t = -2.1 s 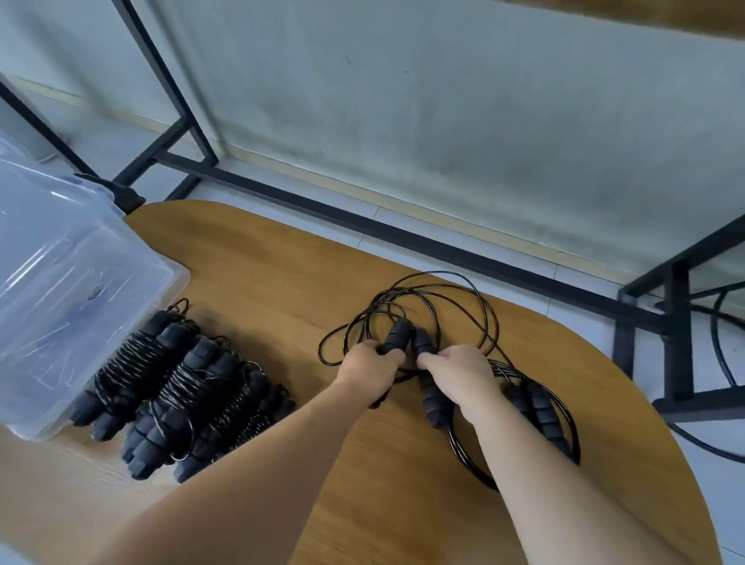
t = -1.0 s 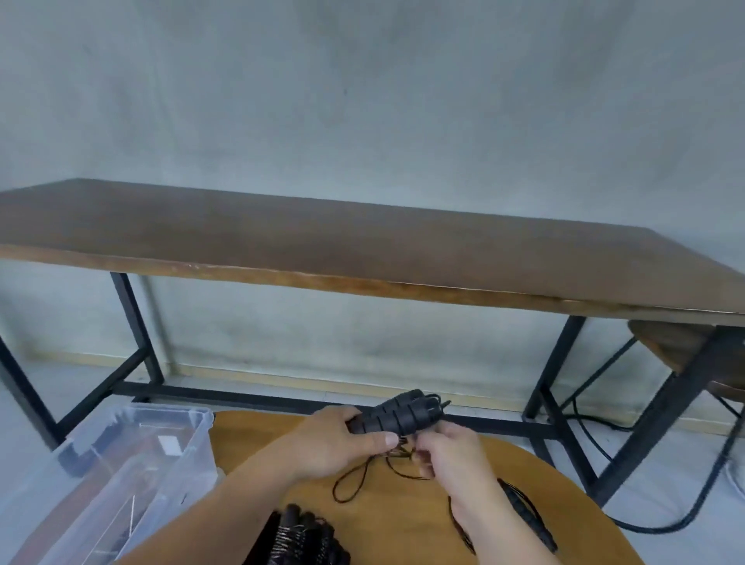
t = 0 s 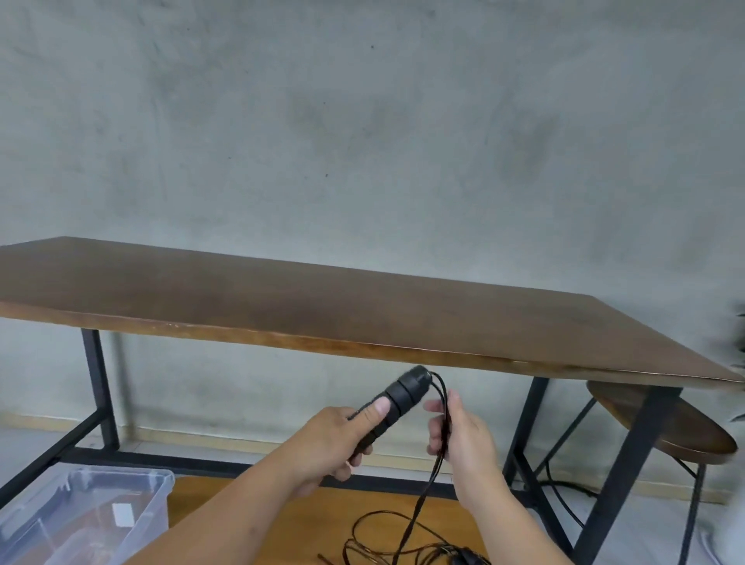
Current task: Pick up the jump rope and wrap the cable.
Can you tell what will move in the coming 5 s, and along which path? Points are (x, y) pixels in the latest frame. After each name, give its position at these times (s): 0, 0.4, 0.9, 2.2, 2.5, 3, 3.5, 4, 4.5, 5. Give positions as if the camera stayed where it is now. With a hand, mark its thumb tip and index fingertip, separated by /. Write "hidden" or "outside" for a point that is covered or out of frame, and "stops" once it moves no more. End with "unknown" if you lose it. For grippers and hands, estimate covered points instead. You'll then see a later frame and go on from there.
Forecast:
black jump rope with foam handles: (384, 411) (417, 388) (432, 405) (416, 481) (427, 496) (427, 475) (407, 434) (401, 435) (412, 454) (433, 456)
left hand: (388, 397)/(379, 432) (424, 368)/(425, 416) (446, 392)/(447, 415) (436, 531)/(432, 461) (409, 532)/(408, 477) (425, 513)/(422, 473) (424, 472)/(397, 378) (386, 451)/(383, 418) (397, 463)/(393, 431) (431, 482)/(423, 436)
right hand: (451, 393)/(421, 409) (434, 410)/(413, 439) (434, 419)/(436, 482) (429, 462)/(435, 459) (404, 449)/(408, 443) (399, 426)/(406, 426) (395, 449)/(391, 447) (395, 466)/(394, 499) (409, 443)/(415, 452) (417, 428)/(430, 422)

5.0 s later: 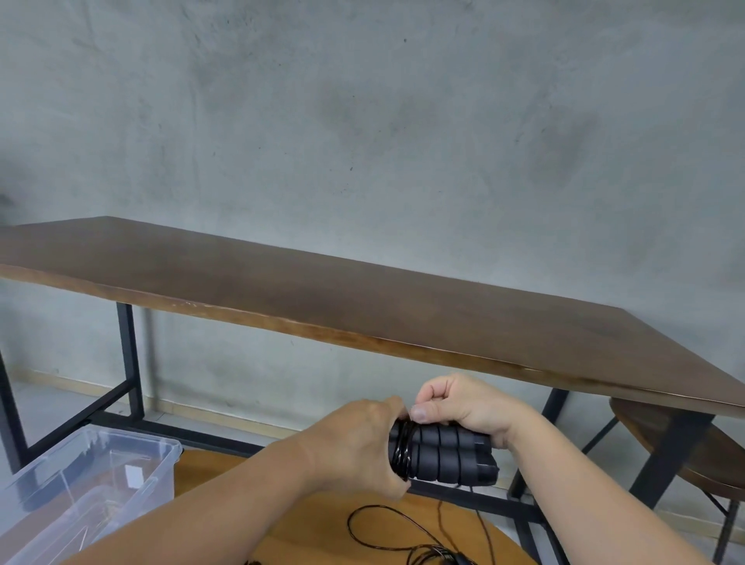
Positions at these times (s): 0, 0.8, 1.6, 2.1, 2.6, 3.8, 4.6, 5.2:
black jump rope with foam handles: (417, 452) (376, 451) (379, 564) (373, 497) (355, 530) (390, 488) (373, 454) (381, 506)
left hand: (412, 478)/(410, 431) (375, 478)/(374, 438) outside/(372, 552) (362, 535)/(372, 508) (354, 555)/(362, 513) (404, 530)/(412, 486) (369, 458)/(374, 414) (368, 532)/(404, 489)
right hand: (403, 422)/(417, 418) (376, 482)/(370, 507) (375, 547)/(386, 529) (383, 490)/(386, 500) (358, 558)/outside (393, 461)/(401, 475) (382, 489)/(395, 515) (386, 485)/(398, 475)

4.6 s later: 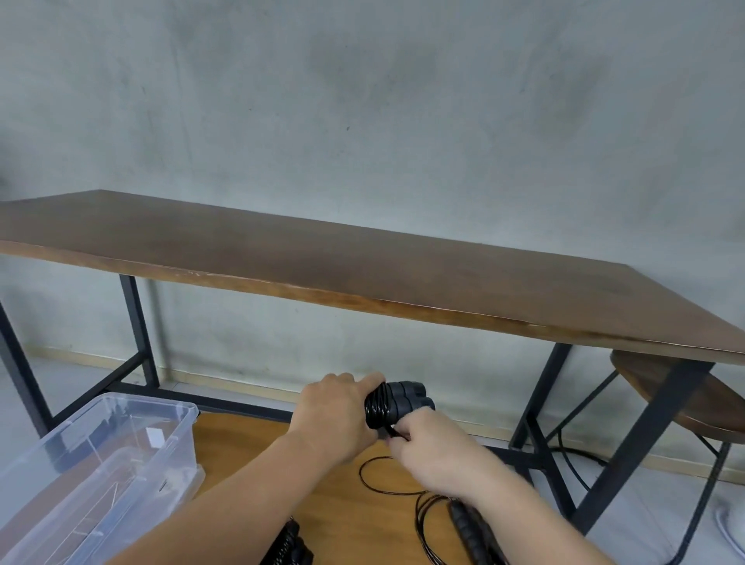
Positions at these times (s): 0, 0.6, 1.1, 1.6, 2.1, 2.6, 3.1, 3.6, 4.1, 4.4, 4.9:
black jump rope with foam handles: (382, 407) (391, 452) (383, 409) (381, 410) (383, 456) (382, 421) (375, 406) (371, 423) (388, 471) (400, 457) (396, 410)
left hand: (378, 411)/(382, 371) (380, 476)/(412, 437) (382, 440)/(406, 402) (378, 425)/(386, 384) (371, 466)/(401, 431) (370, 451)/(403, 407) (370, 428)/(386, 386) (359, 429)/(376, 384) (372, 487)/(414, 447) (381, 489)/(422, 461) (398, 449)/(411, 428)
right hand: (392, 437)/(405, 460) (395, 433)/(407, 424) (401, 414)/(394, 411) (391, 439)/(389, 464) (395, 452)/(401, 445) (417, 414)/(407, 421) (398, 422)/(378, 435) (401, 439)/(416, 463) (401, 469)/(411, 455) (419, 432)/(424, 430) (424, 386)/(419, 394)

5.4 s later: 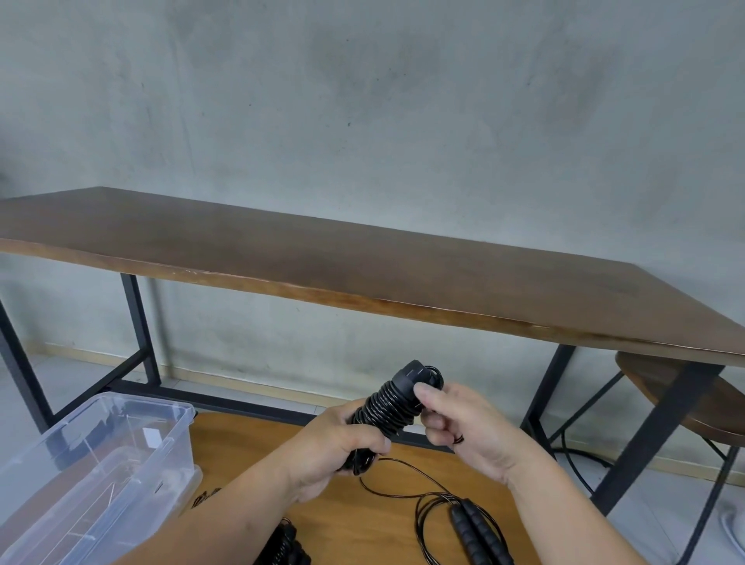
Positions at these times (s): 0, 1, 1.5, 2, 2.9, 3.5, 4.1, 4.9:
black jump rope with foam handles: (387, 414) (373, 423) (368, 425) (360, 433) (370, 426) (369, 429) (378, 421) (380, 415)
left hand: (393, 450)/(401, 428) (397, 403)/(390, 400) (391, 400)/(390, 396) (376, 398)/(379, 406) (384, 387)/(388, 394) (380, 387)/(385, 394) (391, 383)/(396, 385) (394, 378)/(393, 372)
right hand: (406, 393)/(412, 402) (395, 379)/(409, 428) (415, 410)/(397, 412) (404, 384)/(396, 398) (439, 357)/(426, 357) (422, 369)/(427, 349) (411, 372)/(412, 359) (405, 374)/(408, 355)

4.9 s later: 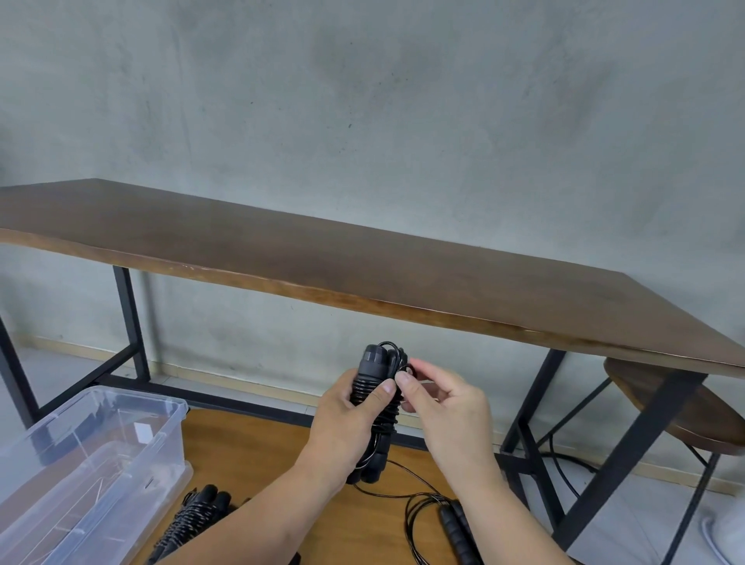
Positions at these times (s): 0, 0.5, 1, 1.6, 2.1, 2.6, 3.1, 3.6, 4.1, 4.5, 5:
black jump rope with foam handles: (377, 412) (382, 424) (380, 432) (380, 434) (376, 420) (386, 427) (385, 432) (380, 437) (369, 466) (367, 431) (324, 440)
left hand: (392, 377)/(391, 371) (393, 381)/(393, 390) (389, 390)/(394, 405) (404, 396)/(399, 405) (396, 405)/(389, 402) (404, 399)/(398, 395) (403, 394)/(399, 394) (391, 382)/(394, 410) (367, 423)/(385, 442) (347, 377)/(372, 402) (301, 401)/(311, 407)
right hand: (403, 373)/(406, 355) (412, 375)/(412, 378) (411, 379)/(419, 377) (396, 393)/(405, 379) (405, 384)/(398, 391) (418, 391)/(431, 381) (416, 391)/(406, 374) (397, 411)/(391, 407) (377, 409)/(372, 417) (386, 381)/(391, 375) (327, 414)/(329, 421)

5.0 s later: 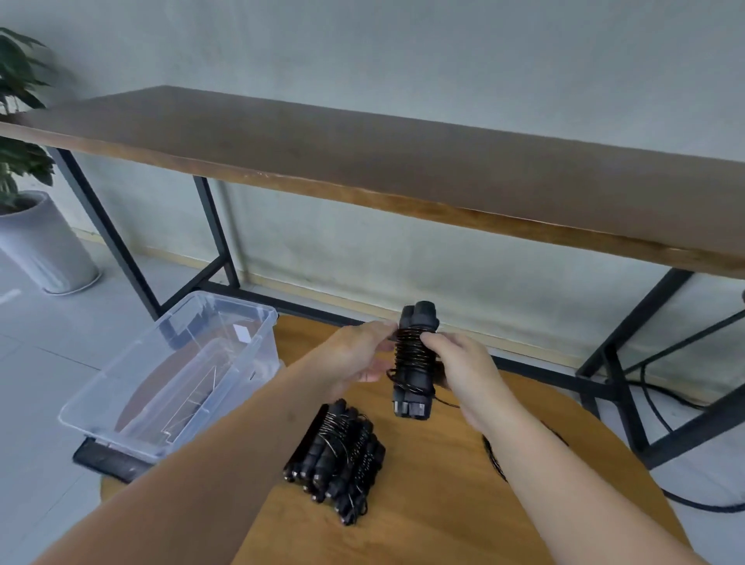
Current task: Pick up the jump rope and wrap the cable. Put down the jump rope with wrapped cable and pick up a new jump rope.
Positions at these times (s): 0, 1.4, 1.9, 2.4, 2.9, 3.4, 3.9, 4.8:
black jump rope with foam handles: (416, 359) (388, 497) (391, 494) (391, 494) (391, 494) (391, 494) (391, 494) hidden
black jump rope with foam handles: (495, 457) (495, 457) (558, 419) (581, 432) (578, 429) (560, 405) (468, 426) (468, 359)
left hand: (394, 320)/(402, 326) (390, 484)/(391, 468) (494, 449)/(505, 464) (549, 446)/(542, 457) (535, 439)/(531, 443) (496, 392)/(511, 403) (453, 364)/(473, 426) (447, 308)/(451, 358)
right hand: (420, 334)/(421, 341) (398, 486)/(399, 492) (534, 440)/(522, 448) (568, 444)/(564, 444) (555, 441)/(554, 451) (531, 417)/(531, 421) (474, 405)/(462, 416) (525, 300)/(499, 327)

